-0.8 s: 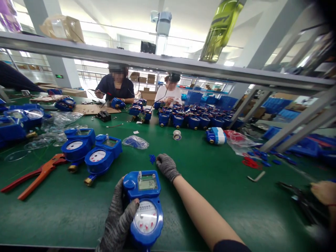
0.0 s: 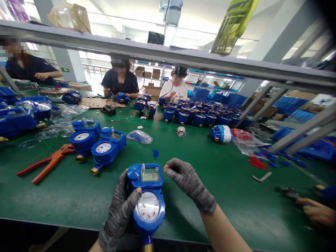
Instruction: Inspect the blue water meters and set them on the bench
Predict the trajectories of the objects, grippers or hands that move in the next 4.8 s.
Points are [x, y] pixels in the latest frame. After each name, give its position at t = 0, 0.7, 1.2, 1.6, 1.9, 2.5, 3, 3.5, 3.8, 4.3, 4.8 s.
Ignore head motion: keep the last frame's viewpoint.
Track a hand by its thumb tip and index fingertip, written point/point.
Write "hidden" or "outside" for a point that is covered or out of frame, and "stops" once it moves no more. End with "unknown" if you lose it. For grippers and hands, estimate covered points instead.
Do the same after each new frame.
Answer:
blue water meter: [146, 195] [146, 197] [146, 196] [143, 187] [142, 187] [144, 188] [137, 186] [138, 184] [139, 183] stops
left hand: [137, 187]/[129, 170] [137, 183]/[131, 167] [139, 184]/[132, 169] [134, 178]/[126, 165] [133, 178]/[125, 165] [135, 179]/[127, 164] [130, 174]/[128, 162] [130, 175]/[127, 163] [130, 174]/[127, 163] [132, 173]/[129, 162] [131, 175]/[127, 163]
right hand: [163, 169]/[163, 169] [161, 202]/[157, 199] [163, 204]/[161, 199] [160, 156]/[158, 155] [160, 154]/[159, 155] [158, 156]/[158, 158] [132, 186]/[126, 184] [131, 198]/[130, 195] [132, 200]/[131, 196] [135, 185]/[132, 183] [133, 202]/[130, 196]

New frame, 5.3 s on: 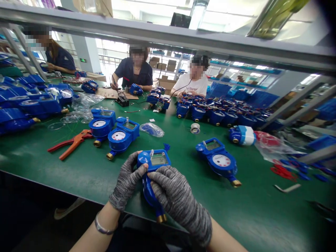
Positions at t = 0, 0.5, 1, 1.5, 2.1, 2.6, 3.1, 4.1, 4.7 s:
left hand: [146, 163]/[142, 152] [145, 164]/[140, 153] [146, 164]/[142, 153] [147, 163]/[144, 153] [147, 163]/[143, 152] [145, 163]/[142, 153] [148, 160]/[146, 150] [157, 192]/[140, 165] [146, 187]/[139, 161]
right hand: [152, 184]/[147, 177] [148, 193]/[143, 182] [149, 177]/[144, 176] [152, 178]/[149, 176] [148, 175]/[145, 175] [147, 187]/[145, 183] [180, 150]/[177, 150] [171, 155]/[171, 156] [175, 171]/[172, 170]

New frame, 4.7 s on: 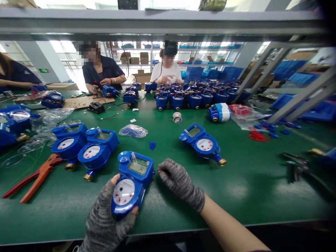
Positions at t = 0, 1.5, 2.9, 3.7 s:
blue water meter: [131, 183] [128, 188] [132, 192] [131, 194]
left hand: [131, 202]/[116, 177] [118, 195]/[109, 179] [109, 185]/[115, 175] [110, 183]/[116, 176]
right hand: [161, 172]/[158, 171] [156, 179]/[152, 165] [158, 151]/[158, 152] [156, 177]/[152, 176]

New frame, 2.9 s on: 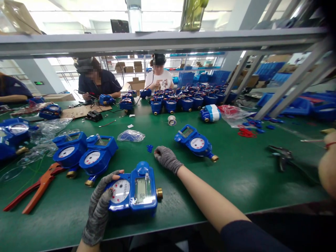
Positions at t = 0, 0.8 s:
right hand: [156, 153]/[155, 154] [154, 176]/[151, 176]

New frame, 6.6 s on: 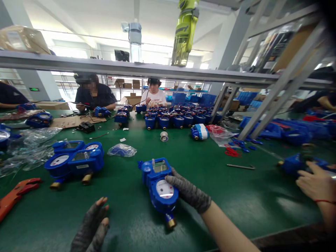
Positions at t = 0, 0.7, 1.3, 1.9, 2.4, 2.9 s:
blue water meter: [160, 184] [122, 208] stops
left hand: [106, 216]/[102, 199] [107, 216]/[100, 189] [104, 215]/[98, 188] [109, 216]/[102, 195] [109, 214]/[102, 191] [108, 217]/[101, 196]
right hand: [169, 178]/[159, 166] [135, 165]/[134, 163] [146, 162]/[146, 158] [158, 163]/[157, 155] [177, 173]/[176, 171] [160, 183]/[159, 182]

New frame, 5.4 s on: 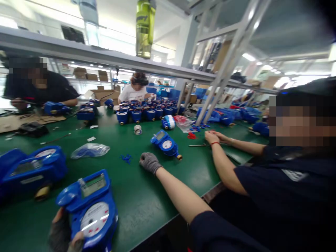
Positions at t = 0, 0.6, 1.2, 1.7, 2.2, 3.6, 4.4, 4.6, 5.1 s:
blue water meter: [92, 210] [84, 225] [86, 213] [93, 209] [94, 210] [94, 210] [91, 222] [94, 217] [90, 211]
left hand: [82, 228]/[65, 208] [73, 230]/[56, 212] [76, 231]/[61, 213] [76, 224]/[64, 206] [78, 223]/[66, 205] [77, 222]/[68, 203] [86, 238]/[63, 223] [97, 237]/[84, 222] [80, 230]/[73, 207]
right hand: [139, 160]/[141, 161] [71, 219]/[72, 220] [74, 235]/[81, 227] [127, 152]/[123, 152] [134, 155]/[136, 154] [118, 185]/[115, 182] [125, 174]/[125, 175] [134, 157]/[133, 157] [131, 158]/[132, 159]

